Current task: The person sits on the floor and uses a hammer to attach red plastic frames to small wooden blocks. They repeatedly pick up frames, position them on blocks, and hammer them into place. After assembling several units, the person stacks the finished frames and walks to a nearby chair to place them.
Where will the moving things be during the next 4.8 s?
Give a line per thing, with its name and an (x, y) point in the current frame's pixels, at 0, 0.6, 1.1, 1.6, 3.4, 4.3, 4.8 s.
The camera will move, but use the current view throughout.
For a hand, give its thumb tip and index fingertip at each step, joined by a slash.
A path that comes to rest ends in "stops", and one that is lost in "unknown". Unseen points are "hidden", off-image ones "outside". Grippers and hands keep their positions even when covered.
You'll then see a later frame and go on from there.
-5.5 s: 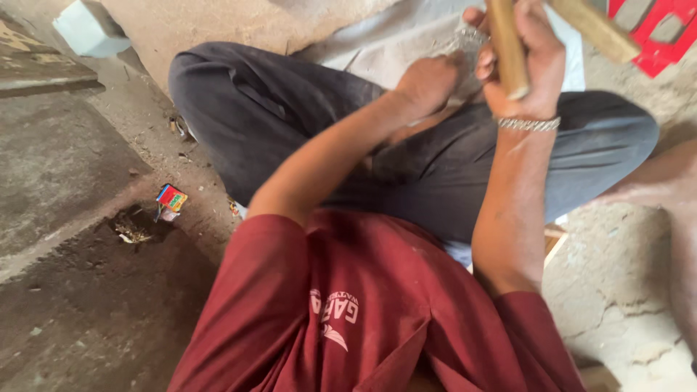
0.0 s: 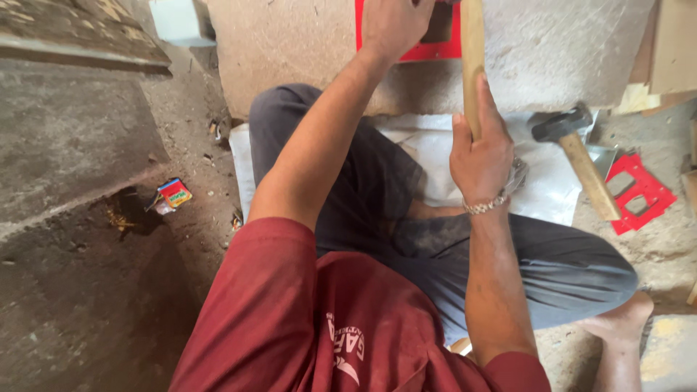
small hammer with light wooden handle: (473, 54) (477, 24) (479, 49) (447, 159) (467, 118) (465, 120) (486, 123)
wooden box with red frame top: hidden (423, 22) (422, 24) (388, 63) hidden (413, 32) (412, 32)
right hand: (458, 111)/(488, 66) (465, 97)/(494, 56) (456, 123)/(484, 91) (449, 154)/(468, 133) (448, 151)/(448, 146) (450, 151)/(448, 143) (451, 159)/(493, 134)

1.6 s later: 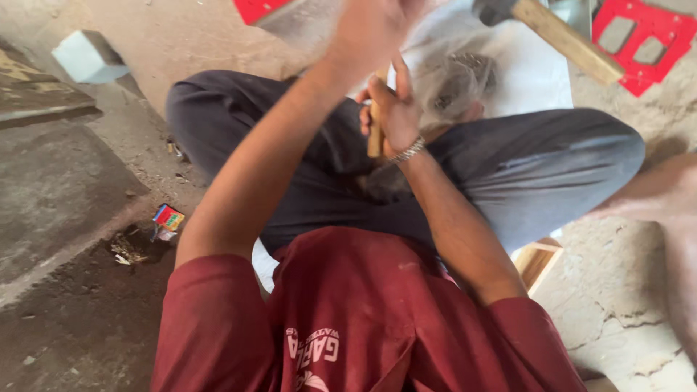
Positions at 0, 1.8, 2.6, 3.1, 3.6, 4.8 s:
small hammer with light wooden handle: (379, 87) (379, 31) (377, 35) (397, 28) outside outside
wooden box with red frame top: (267, 11) hidden outside outside outside outside
right hand: (375, 81)/(392, 49) (372, 78)/(373, 72) (372, 76)/(371, 69) (375, 85)/(407, 37) (294, 45)/outside (283, 30)/outside

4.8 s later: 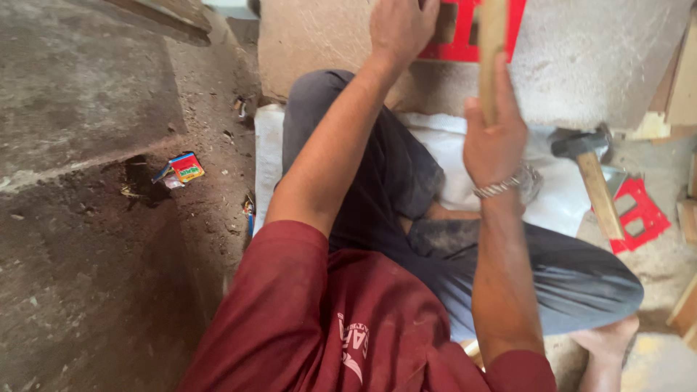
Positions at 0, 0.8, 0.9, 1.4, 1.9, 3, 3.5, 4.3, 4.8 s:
small hammer with light wooden handle: (492, 44) (550, 43) (468, 38) (514, 129) (514, 139) stops
wooden box with red frame top: (460, 28) (463, 30) (456, 29) (486, 28) (522, 70) hidden hidden hidden hidden
open wooden box: (472, 351) (472, 351) (472, 351) (472, 351) (472, 351) (472, 351) (472, 351) outside (596, 239)
left hand: outside/(418, 3) (423, 1)/(418, 11) outside/(416, 7) (462, 27)/outside (516, 110)/(512, 30) (476, 180)/(471, 171) (473, 162)/(470, 157) (483, 128)/(480, 123) (591, 228)/(618, 170)
right hand: (474, 95)/(510, 46) (477, 87)/(523, 50) (452, 100)/(480, 58) (483, 156)/(514, 139) (504, 172)/(549, 160) outside (562, 365)/(568, 372) (505, 375)/outside (536, 253)/(635, 238)

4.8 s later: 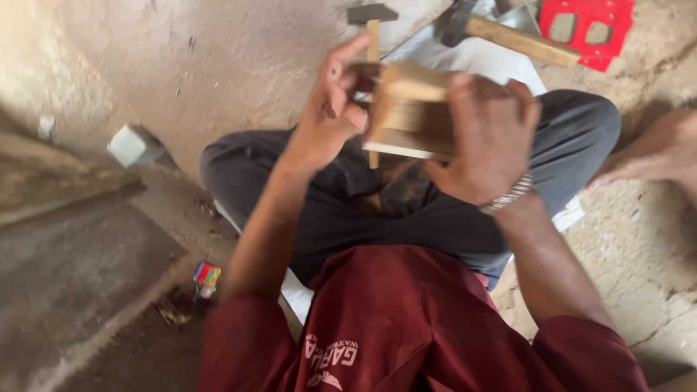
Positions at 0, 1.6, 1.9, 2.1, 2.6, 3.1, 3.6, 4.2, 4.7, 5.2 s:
small hammer with light wooden handle: (374, 52) (348, 26) (371, 43) (378, 86) (318, 60) (396, 49) (401, 60) stops
open wooden box: (419, 111) (294, 26) (292, 35) (271, 53) (289, 37) (293, 46) (285, 37) (286, 35) (302, 49) (293, 49)
red plastic frame: (585, 28) (585, 28) (585, 28) (585, 28) (585, 28) (585, 28) (585, 28) (589, 40) (506, 28) (383, 10)
left hand: (371, 116)/(374, 52) (273, 41)/(272, 32) (296, 53)/(273, 40) (271, 83)/(235, 58) (287, 61)/(263, 42) (265, 52)/(269, 52) (254, 59)/(241, 61) (259, 64)/(244, 64) (266, 56)/(250, 59) (252, 52)/(255, 62)
right hand: (436, 150)/(459, 81) (370, 91)/(366, 43) (377, 114)/(385, 65) (381, 143)/(389, 100) (324, 120)/(323, 82) (381, 89)/(406, 46) (500, 68)/(512, 59) (618, 51)/(629, 53) (607, 42)/(618, 43) (437, 2)/outside

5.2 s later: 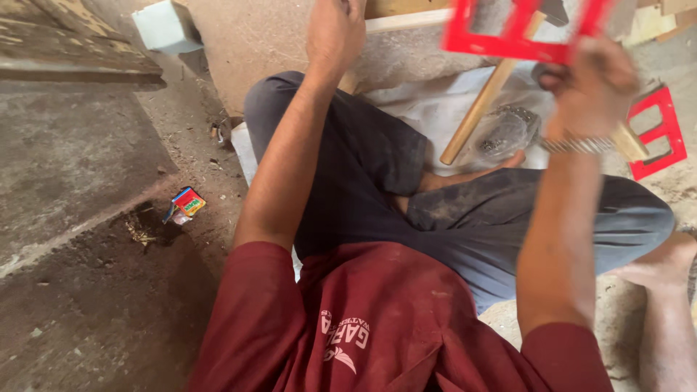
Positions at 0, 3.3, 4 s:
small hammer with light wooden handle: (495, 82) (457, 109) (462, 88)
red plastic frame: (525, 24) hidden (360, 15)
right hand: (586, 46)/(586, 43) (428, 131)/(443, 123) (421, 125)/(439, 116)

